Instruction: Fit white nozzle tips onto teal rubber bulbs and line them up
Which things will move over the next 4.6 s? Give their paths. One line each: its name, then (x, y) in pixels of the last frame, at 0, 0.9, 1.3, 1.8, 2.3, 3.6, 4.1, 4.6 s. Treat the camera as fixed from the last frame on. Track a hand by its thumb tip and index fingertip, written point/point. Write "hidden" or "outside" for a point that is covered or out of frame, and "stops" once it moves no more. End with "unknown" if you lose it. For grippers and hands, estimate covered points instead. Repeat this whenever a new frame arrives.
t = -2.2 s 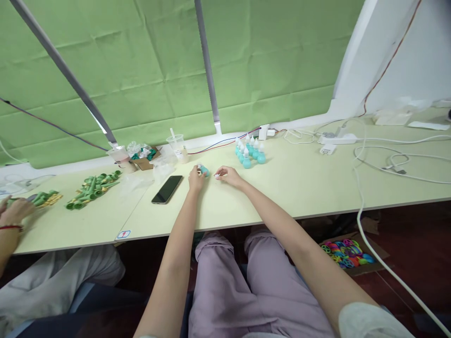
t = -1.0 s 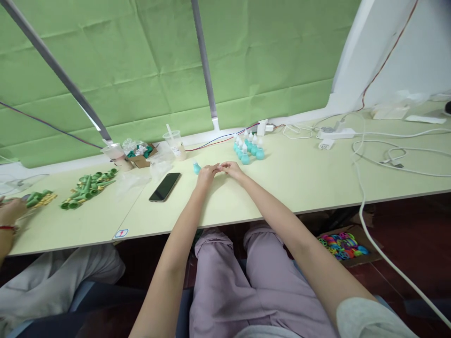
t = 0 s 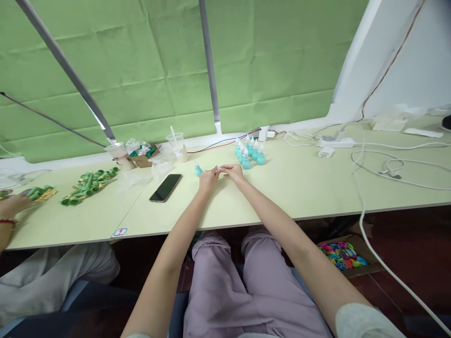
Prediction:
white nozzle tip: (218, 170) (220, 167) (216, 162) (208, 151) hidden hidden hidden hidden
left hand: (219, 171)/(218, 167) (220, 170)/(218, 165) (216, 166)/(214, 160) (202, 153)/(209, 148) (197, 155)/(197, 155) (194, 173)/(193, 163) (202, 166)/(202, 166) (203, 162)/(203, 165)
right hand: (218, 168)/(219, 167) (219, 164)/(221, 166) (216, 160)/(218, 160) (209, 150)/(209, 150) (213, 159)/(210, 156) (208, 162)/(207, 158) (208, 162)/(207, 157) (205, 157)/(203, 157)

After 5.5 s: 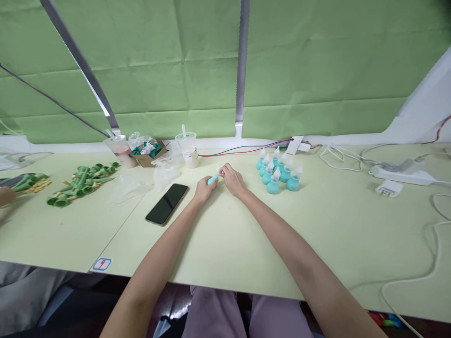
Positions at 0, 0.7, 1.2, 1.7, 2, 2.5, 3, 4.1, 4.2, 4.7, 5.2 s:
teal rubber bulb: (212, 180) (206, 178) (212, 179) (204, 176) (205, 176) (206, 176) (207, 175) (208, 170) (208, 169) (196, 174) (199, 175)
left hand: (217, 179)/(216, 185) (211, 176)/(211, 180) (215, 180)/(215, 182) (207, 176)/(207, 175) stops
right hand: (220, 173)/(219, 174) (231, 165)/(229, 166) (219, 172)/(218, 174) (231, 169)/(230, 169) (228, 170)/(227, 169) (226, 170)/(224, 169) (227, 169)/(225, 166) (207, 167)/(209, 164) (210, 164)/(210, 161) (215, 168)/(209, 165) (214, 170)/(209, 162)

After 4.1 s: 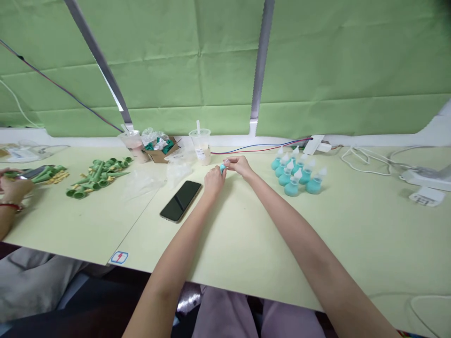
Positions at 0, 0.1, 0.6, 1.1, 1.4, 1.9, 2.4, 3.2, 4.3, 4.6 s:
teal rubber bulb: (222, 168) (222, 167) (209, 171) (211, 172) (211, 170) (215, 164) stops
black smartphone: (181, 201) (181, 201) (181, 201) (181, 201) (181, 201) (181, 201) (181, 201) (185, 195) (191, 203) (192, 203)
right hand: (222, 165)/(223, 162) (225, 162)/(224, 159) (228, 166)/(222, 163) (227, 168)/(222, 159) (237, 168)/(230, 164) (269, 199)/(260, 204) (263, 208)/(256, 214) stops

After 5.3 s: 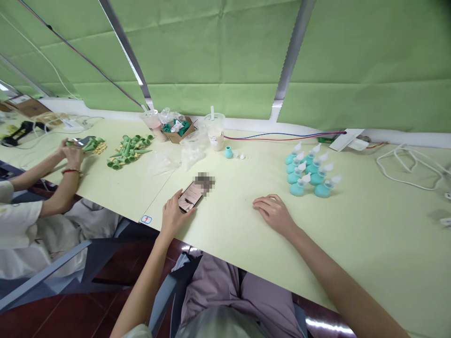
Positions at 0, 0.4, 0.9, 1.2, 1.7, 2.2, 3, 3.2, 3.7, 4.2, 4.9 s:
teal rubber bulb: (297, 189) (297, 189) (297, 189) (286, 185) (240, 177) (220, 152) (223, 154) (222, 154) stops
black smartphone: (194, 193) (190, 176) stops
white nozzle tip: (304, 178) (304, 178) (297, 180) (293, 181) (255, 172) stops
left hand: (194, 207)/(182, 190) (191, 187)/(182, 173) (237, 168)/(241, 163) (251, 180)/(253, 170) (245, 173)/(244, 173) (222, 149)/(221, 147) (225, 154)/(223, 152) (225, 156)/(221, 150) (252, 175)/(255, 173) (250, 173)/(250, 174) (251, 173)/(251, 174)
right hand: (260, 205)/(254, 208) (312, 182)/(317, 173) (306, 181)/(311, 169) (288, 184)/(289, 179) (254, 170)/(259, 171) stops

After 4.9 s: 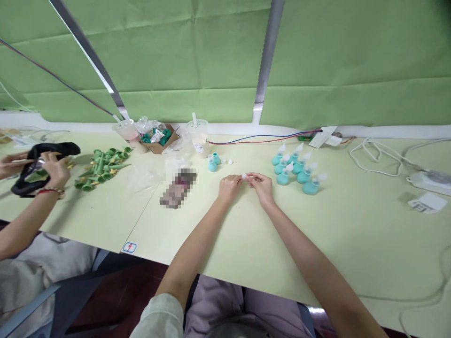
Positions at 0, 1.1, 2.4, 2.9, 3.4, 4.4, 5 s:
left hand: (241, 178)/(241, 180) (242, 178)/(242, 180) (224, 166)/(225, 166) (226, 166)/(227, 166) (227, 167)/(228, 167) (206, 168)/(201, 162) (213, 168)/(206, 163)
right hand: (245, 176)/(246, 175) (247, 175)/(247, 174) (247, 161)/(244, 161) (237, 163)/(234, 160) (236, 163)/(232, 161) (229, 166)/(229, 164) (230, 164)/(229, 162)

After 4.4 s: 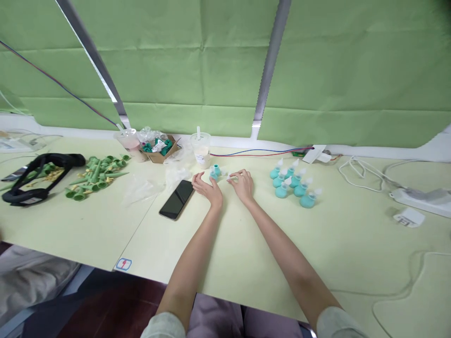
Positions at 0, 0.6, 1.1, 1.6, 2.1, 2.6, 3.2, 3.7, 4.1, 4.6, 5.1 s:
teal rubber bulb: (214, 177) (212, 177) (223, 180) (228, 181) (228, 181) (221, 178) (223, 179) (229, 177) (228, 176) (212, 175) (211, 176)
left hand: (209, 179)/(204, 174) (214, 179)/(207, 174) (225, 180)/(223, 173) (231, 181)/(228, 176) (230, 181)/(227, 178) (225, 178)/(221, 175) (226, 178)/(223, 175) (231, 180)/(227, 172) (230, 179)/(227, 175) (213, 175)/(212, 170) (213, 176)/(211, 172)
right hand: (230, 179)/(230, 176) (232, 176)/(231, 174) (230, 178)/(225, 176) (236, 177)/(233, 177) (236, 176)/(234, 177) (252, 170)/(248, 172) (241, 177)/(239, 176) (234, 174)/(232, 173) (230, 174)/(230, 172) (239, 167)/(239, 161) (221, 175)/(220, 173)

